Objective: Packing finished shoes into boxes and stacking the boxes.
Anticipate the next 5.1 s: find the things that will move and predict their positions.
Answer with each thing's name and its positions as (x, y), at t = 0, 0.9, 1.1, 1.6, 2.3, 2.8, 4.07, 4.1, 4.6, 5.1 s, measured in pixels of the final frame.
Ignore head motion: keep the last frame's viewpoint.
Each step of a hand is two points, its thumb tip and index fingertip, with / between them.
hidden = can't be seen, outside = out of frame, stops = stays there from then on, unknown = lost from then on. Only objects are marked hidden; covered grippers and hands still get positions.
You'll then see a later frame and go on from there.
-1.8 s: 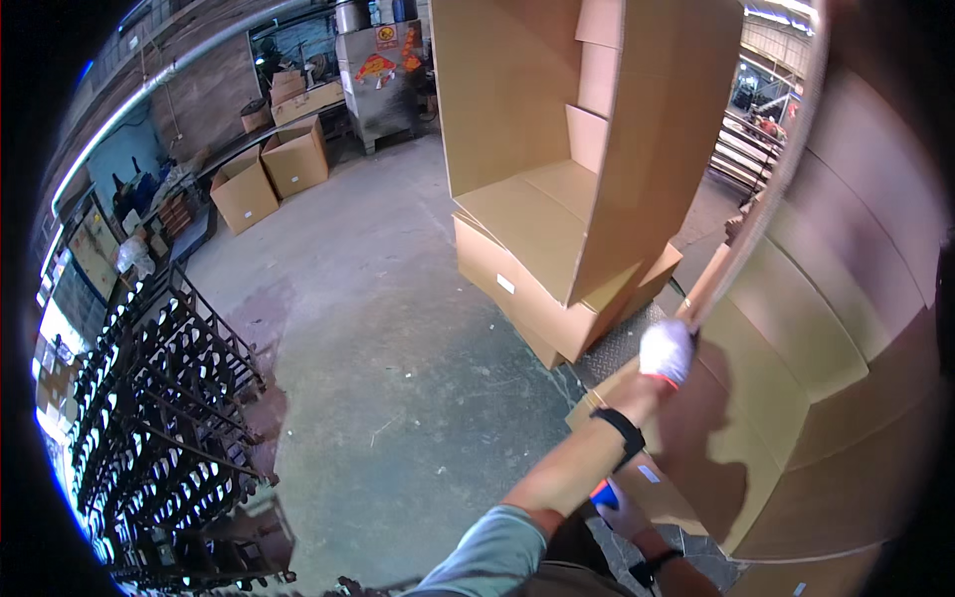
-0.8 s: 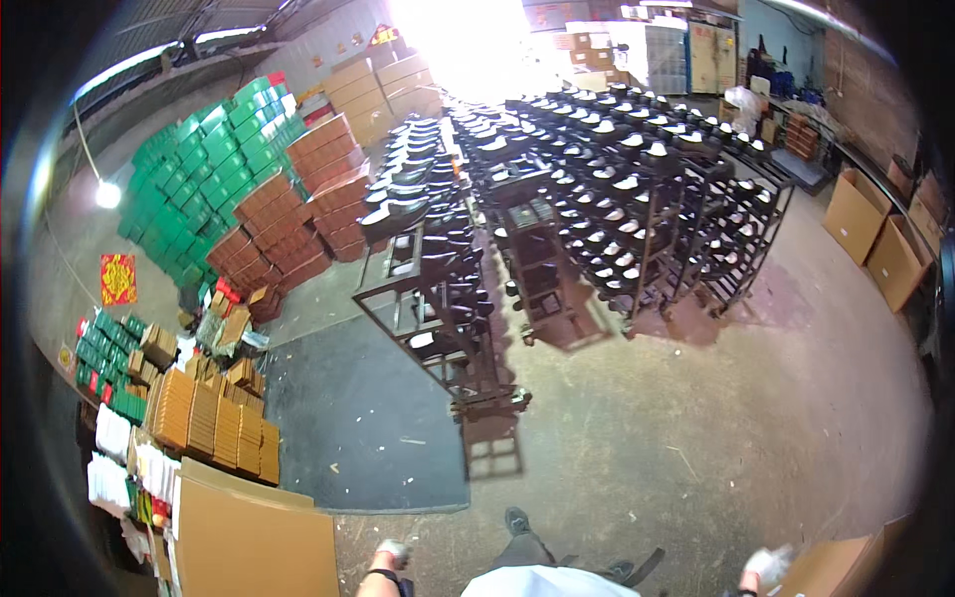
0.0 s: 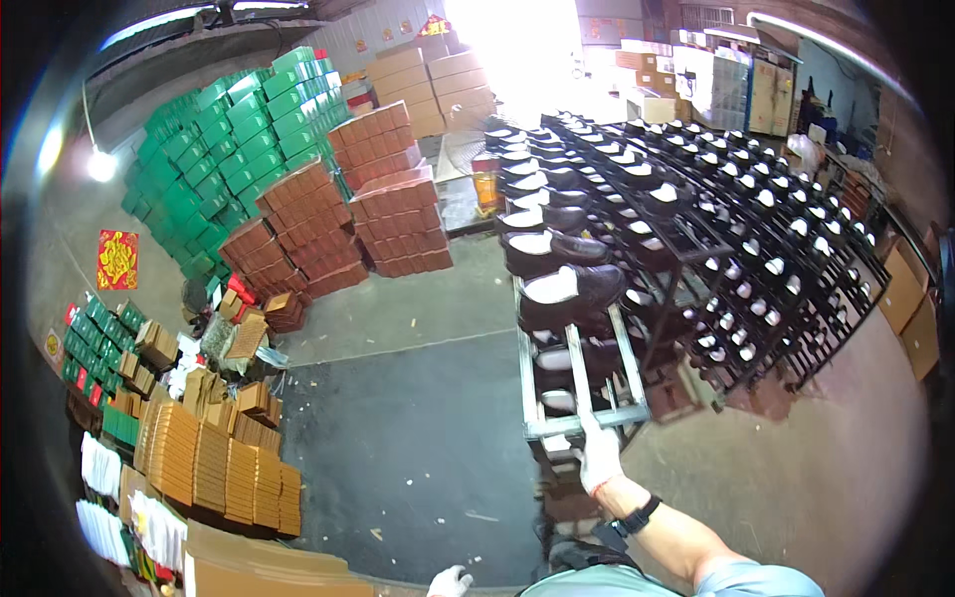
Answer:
black metal shoe rack: (555, 291) (554, 270) (530, 242) (504, 230) (509, 230) (511, 237) (509, 258) (507, 258) (468, 248) (446, 301)
left hand: (474, 575)/(466, 567) (497, 246)/(513, 262) (505, 212)/(524, 235) (519, 201)/(530, 211) (506, 209)/(515, 221) (498, 209)/(511, 217) (465, 195)/(471, 200) (462, 195)/(468, 199) (435, 185)/(441, 192) (403, 216)/(421, 214)
right hand: (583, 416)/(581, 422) (608, 483)/(631, 491) (578, 499)/(599, 516) (481, 493)/(500, 499) (582, 474)/(604, 507) (663, 514)/(663, 536) (649, 424)/(650, 452) (643, 424)/(644, 454) (598, 423)/(595, 447) (470, 396)/(476, 399)

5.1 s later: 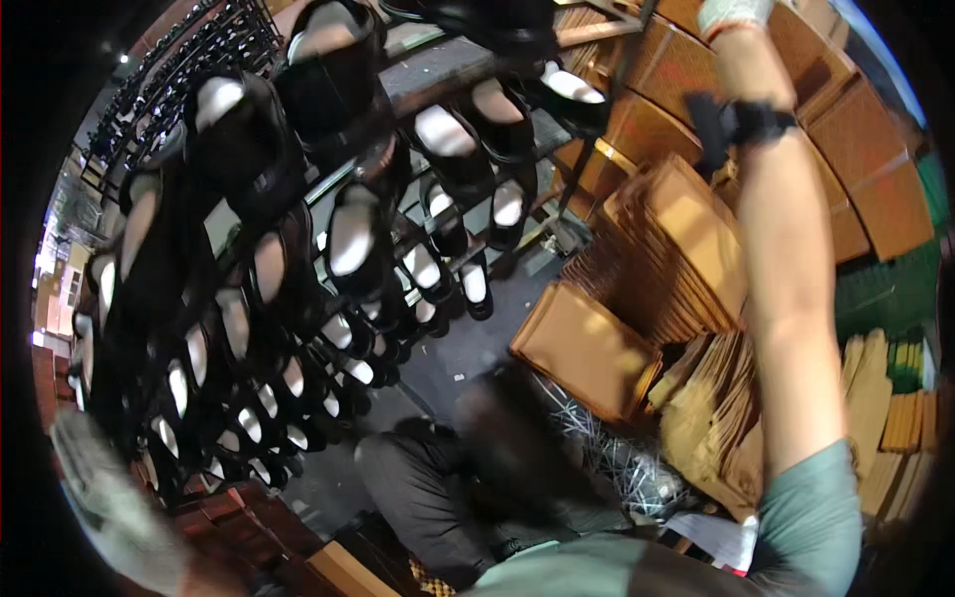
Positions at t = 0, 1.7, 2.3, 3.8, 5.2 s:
black metal shoe rack: (298, 254) (173, 357) stops
brown shoe box: hidden (346, 542) (447, 544) hidden (489, 561)
tan wrapping paper sheet: hidden (775, 433) (790, 404) (441, 469) (443, 479)
right hand: outside (626, 458)/(632, 428) (772, 422)/(769, 418) unknown

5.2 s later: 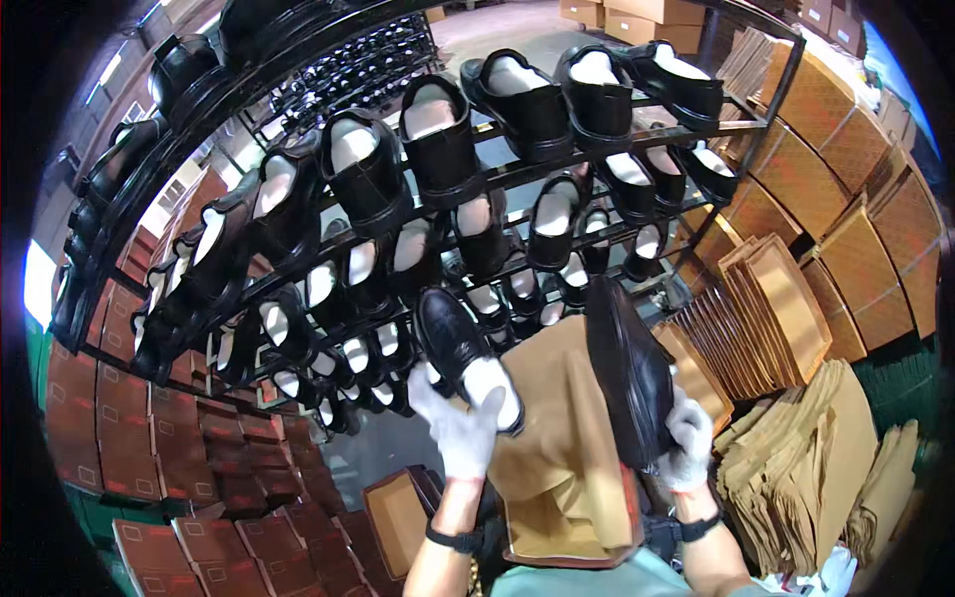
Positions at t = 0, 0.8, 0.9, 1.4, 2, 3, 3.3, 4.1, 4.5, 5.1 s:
brown shoe box: (567, 515) (562, 458) (560, 461) (564, 456) (566, 463) (566, 463) (566, 463) (566, 463) (566, 463) (577, 459)
tan wrapping paper sheet: (560, 425) (576, 520) (580, 525) (584, 523) (565, 537) (478, 473) (556, 447) (551, 506) (549, 481) (549, 481)
black leather shoe: (630, 373) (675, 372) (680, 375) (678, 392) (678, 392) (678, 392) (686, 379) (594, 431) (601, 449) (601, 449)
black leather shoe: (467, 361) (532, 456) (533, 461) (536, 455) (551, 456) (540, 478) hidden hidden hidden hidden
left hand: (490, 385)/(438, 369) (540, 500)/(493, 449) (537, 511)/(495, 473) (547, 519)/(510, 493) (541, 540)/(519, 518) (479, 521)/(475, 498) (610, 497)/(594, 471) (641, 553)/(637, 510) (559, 515)/(544, 476) (555, 525)/(507, 484)
right hand: (672, 433)/(669, 433) (702, 430)/(700, 428) (694, 415)/(693, 413) (629, 484)/(618, 448) (551, 484)/(582, 425) (660, 456)/(659, 424) (687, 414)/(719, 387) (631, 431)/(614, 344) (674, 405)/(686, 396) (677, 430)/(688, 425)

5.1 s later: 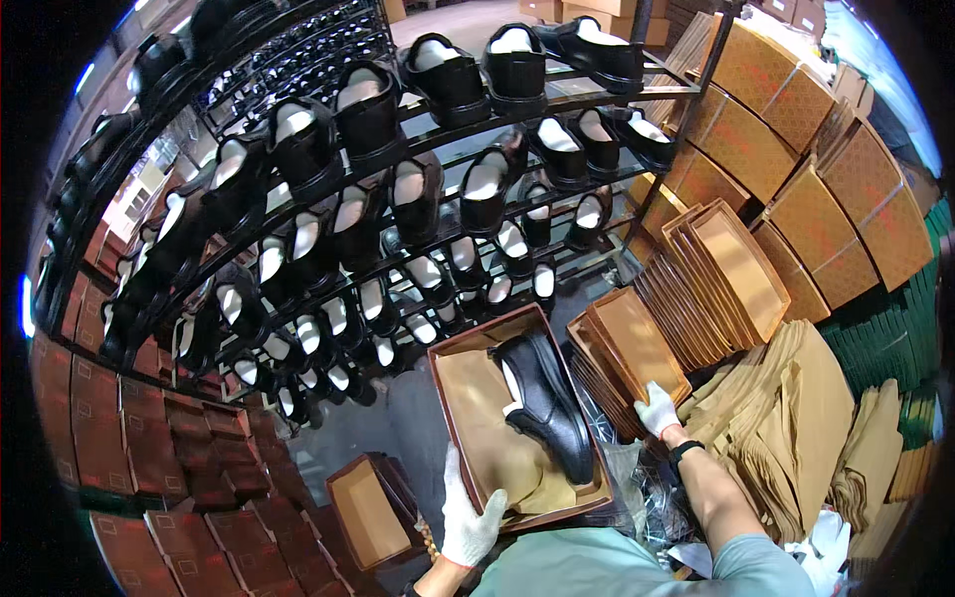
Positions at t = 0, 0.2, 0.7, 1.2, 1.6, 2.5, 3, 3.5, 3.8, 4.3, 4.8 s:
brown shoe box: (518, 418) (520, 416) (522, 425) (513, 418) (538, 416) (533, 399) outside outside outside outside outside
orange patterned box lid: (637, 346) (641, 341) (645, 350) (667, 352) (541, 434) (536, 378) outside hidden hidden hidden outside
brown shoe box: (369, 512) (369, 512) (369, 512) (369, 512) (369, 512) (369, 512) (369, 512) (375, 503) (357, 491) (507, 449) (476, 451)
tan wrapping paper sheet: hidden hidden hidden hidden hidden (795, 411) (794, 404) (793, 397) (792, 393) (817, 408) (727, 378)
left hand: (503, 490)/(452, 450) (500, 488)/(451, 445) (504, 494)/(459, 450) (460, 491)/(445, 451) (501, 442)/(467, 405) (488, 327)/(473, 297) unknown
right hand: (634, 399)/(645, 393) (635, 386)/(646, 389) (632, 397)/(643, 388) (718, 403)/(697, 387) (579, 450)/(595, 370) (601, 434)/(600, 386) outside (692, 353)/(689, 341) (780, 393)/(786, 387) (799, 426)/(801, 441) (639, 363)/(651, 386)

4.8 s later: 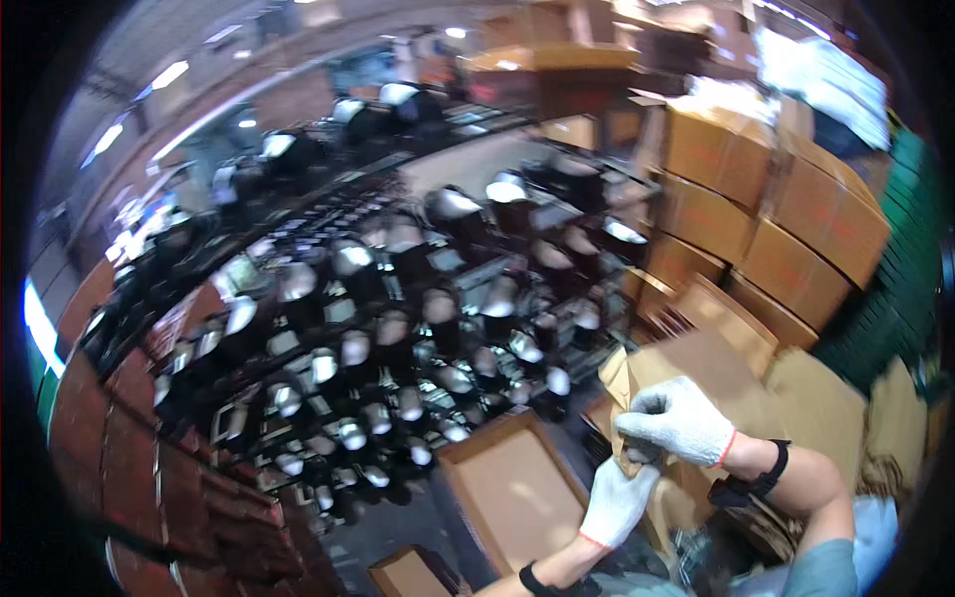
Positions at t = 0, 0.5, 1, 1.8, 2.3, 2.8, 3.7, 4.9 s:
brown shoe box: (515, 493) hidden hidden (530, 475) (543, 490) (554, 496) (551, 484) hidden
tan wrapping paper sheet: (694, 403) (520, 479) (493, 510) (533, 517) (542, 516) hidden hidden hidden
black leather shoe: (410, 107) (396, 124) (528, 205) (594, 506) (568, 483) hidden hidden hidden
black leather shoe: (358, 122) (358, 122) (448, 219) hidden hidden hidden hidden hidden
orange patterned box lid: (727, 324) (727, 324) (727, 324) (727, 324) (729, 323) (566, 500) (558, 462) hidden
short stack of box lids: (644, 432) (644, 432) (644, 432) (644, 432) (644, 432) (644, 432) (644, 432) (634, 449)
left hand: (653, 468)/(637, 464) (489, 523)/(459, 516) (436, 529)/(446, 525) (613, 567)/(617, 548) (535, 510)/(518, 471) (548, 577)/(497, 539) (503, 430)/(496, 410) (626, 479)/(620, 468)
right hand: (625, 409)/(640, 425) (365, 118)/(397, 98) (539, 235)/(546, 232) (540, 488)/(536, 479) (751, 372)/(740, 351) (629, 524)/(641, 491) (602, 463)/(611, 412) (658, 442)/(673, 424)

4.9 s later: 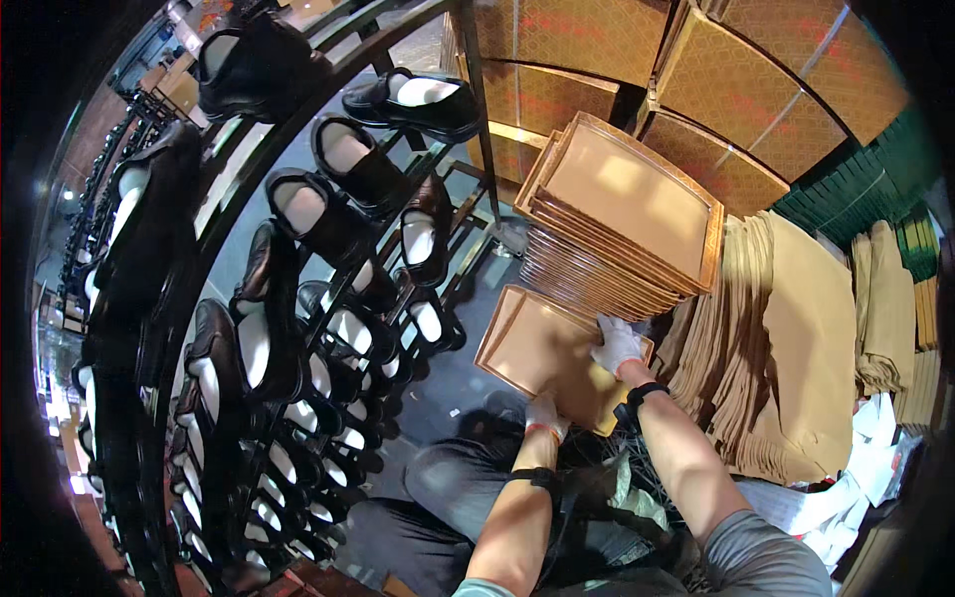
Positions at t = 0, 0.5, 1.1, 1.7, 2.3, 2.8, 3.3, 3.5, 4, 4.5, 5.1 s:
bundle of orange box lids: (813, 52) (813, 52) (813, 15) (832, 18) hidden (793, 276) (640, 321) (627, 338) (656, 315) (681, 327) (655, 361)
white plastic strap: (821, 38) (821, 38) (815, 13) (856, 50) hidden (923, 366) (665, 319) (658, 298) hidden hidden (479, 239)
left hand: (564, 404)/(551, 388) (531, 379)/(503, 384) (471, 328)/(458, 302) (484, 390)/(477, 366) (692, 285)/(659, 220) (385, 378)/(421, 332) (492, 394)/(425, 352) (669, 407)/(651, 352) (608, 271)/(589, 255) (560, 117)/(551, 119) (416, 313)/(450, 318)
right hand: (588, 344)/(600, 311) (561, 287)/(564, 273) (812, 21)/(818, 34) unknown

